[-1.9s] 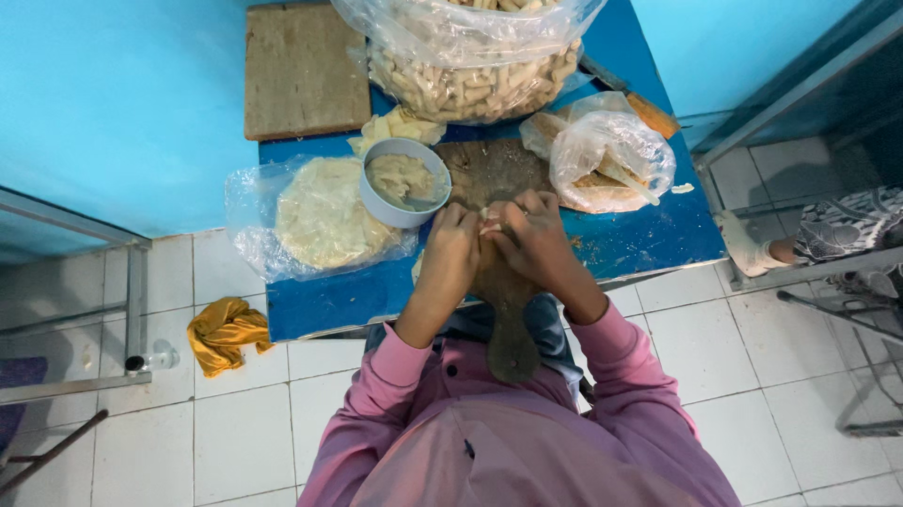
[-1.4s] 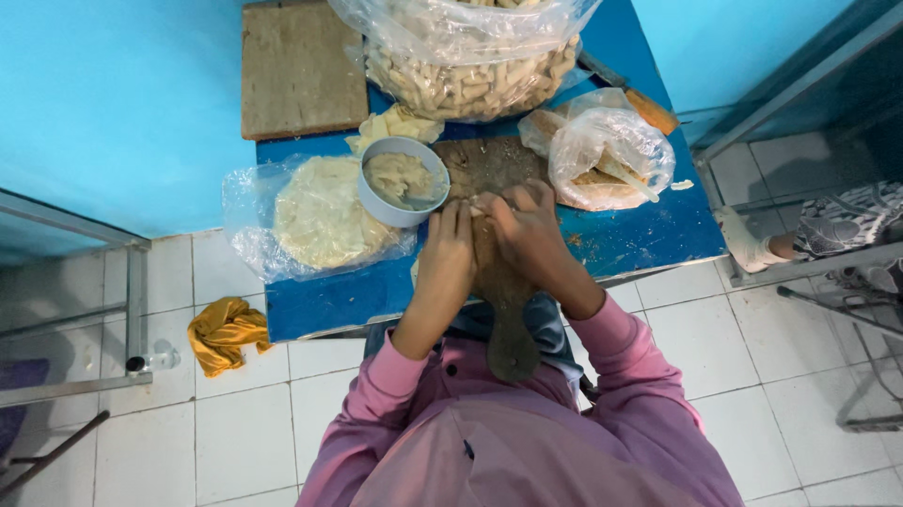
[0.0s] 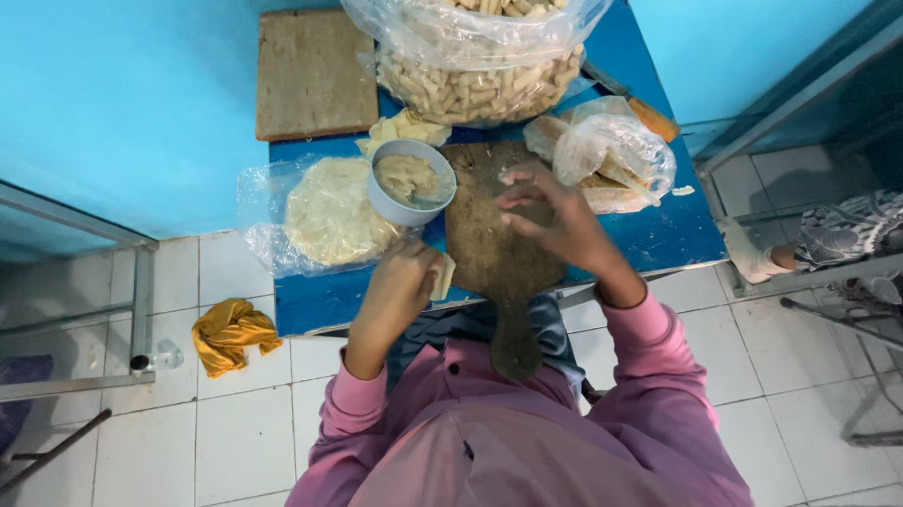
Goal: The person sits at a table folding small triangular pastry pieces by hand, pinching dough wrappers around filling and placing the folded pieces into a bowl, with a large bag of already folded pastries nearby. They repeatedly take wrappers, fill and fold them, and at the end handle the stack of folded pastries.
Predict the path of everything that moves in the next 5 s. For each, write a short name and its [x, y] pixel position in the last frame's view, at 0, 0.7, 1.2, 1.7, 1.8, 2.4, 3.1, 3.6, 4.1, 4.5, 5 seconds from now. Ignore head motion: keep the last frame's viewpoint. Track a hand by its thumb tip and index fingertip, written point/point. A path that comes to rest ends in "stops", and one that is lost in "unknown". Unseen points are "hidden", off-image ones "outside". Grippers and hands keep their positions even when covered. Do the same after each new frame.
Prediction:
triangular dough wrapper / pastry roll: [443, 276] [462, 252] [480, 251] [498, 267] [499, 255] [493, 242] [503, 242] stops
small plastic spoon: [631, 180] [631, 180] [631, 180] [631, 180] [631, 180] [631, 180] [623, 179] [647, 188] [630, 183] [562, 226] [524, 236]
left hand: [434, 274]/[440, 261] [454, 247]/[451, 231] [477, 235]/[472, 228] [489, 254]/[485, 223] [494, 257]/[490, 227] [481, 246]/[476, 236] [483, 245]/[483, 230] [478, 243]/[478, 228] stops
right hand: [508, 221]/[509, 177] [472, 252]/[475, 204] [494, 257]/[496, 202] [508, 257]/[511, 198] [513, 252]/[515, 195] [505, 245]/[498, 218] [633, 191]/[641, 178] [636, 182]/[647, 179] [661, 184]/[678, 181] [598, 222]/[614, 214] [560, 242]/[572, 238]

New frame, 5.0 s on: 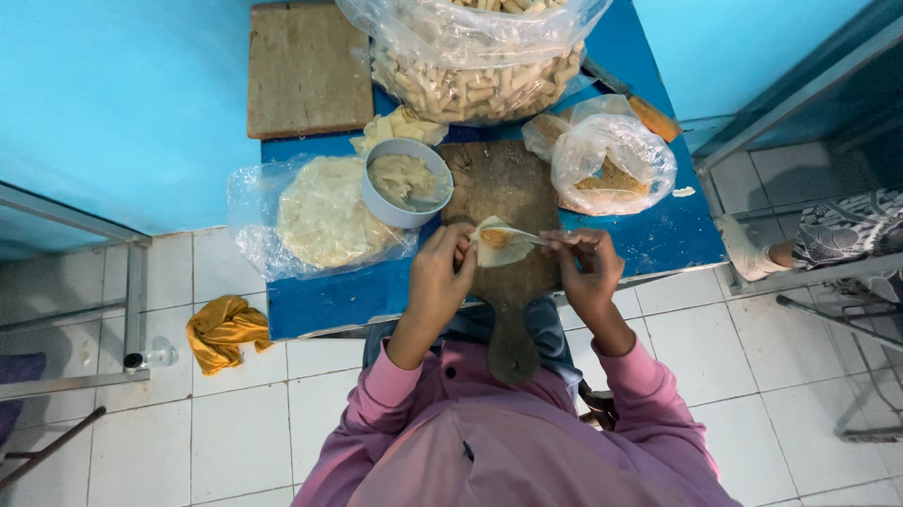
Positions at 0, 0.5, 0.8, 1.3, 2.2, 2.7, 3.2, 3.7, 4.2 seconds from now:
triangular dough wrapper / pastry roll: [498, 244] [499, 243] [499, 242] [505, 244] [500, 237] [495, 235] [493, 236] [490, 232] [491, 225]
small plastic spoon: [522, 237] [523, 236] [582, 210] [629, 182] stops
left hand: [475, 246]/[472, 232] [476, 245]/[473, 230] [476, 244]/[474, 227] [487, 245]/[492, 222] [487, 252]/[495, 230] [492, 268]/[492, 250] [484, 250]/[488, 242] [482, 254]/[488, 242] [479, 241]/[485, 230]
right hand: [558, 241]/[570, 239] [559, 240]/[572, 237] [621, 216]/[640, 214] [562, 231]/[583, 217] [504, 255]/[508, 236] [509, 266]/[512, 244] [503, 248]/[516, 217] [500, 254]/[504, 223] [499, 238]/[498, 207]

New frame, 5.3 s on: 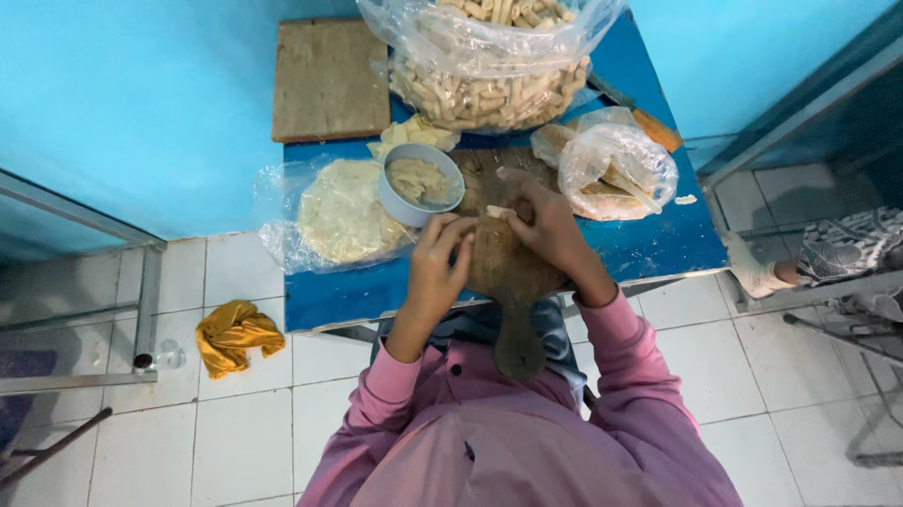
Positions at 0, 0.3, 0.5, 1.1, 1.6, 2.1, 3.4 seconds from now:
triangular dough wrapper / pastry roll: [499, 213] [493, 245] [487, 258] [523, 92] hidden hidden hidden
light blue bowl of paste: [420, 184] [420, 184] [420, 184] [420, 184] [419, 183] [494, 171] [514, 168]
clear plastic cover of wrapper stack: [336, 215] [336, 215] [336, 215] [336, 215] [336, 215] [347, 211] [376, 289]
left hand: [470, 237]/[474, 217] [490, 256]/[488, 230] [484, 266]/[483, 251] [436, 276]/[433, 263] [360, 261]/[353, 251] [320, 231]/[290, 192] [337, 358]/[353, 350]
right hand: [507, 217]/[505, 185] [507, 245]/[514, 197] [497, 267]/[521, 222] [546, 118]/[542, 51] [437, 221]/[408, 115] [490, 215]/[474, 111] [389, 242]/[341, 202]

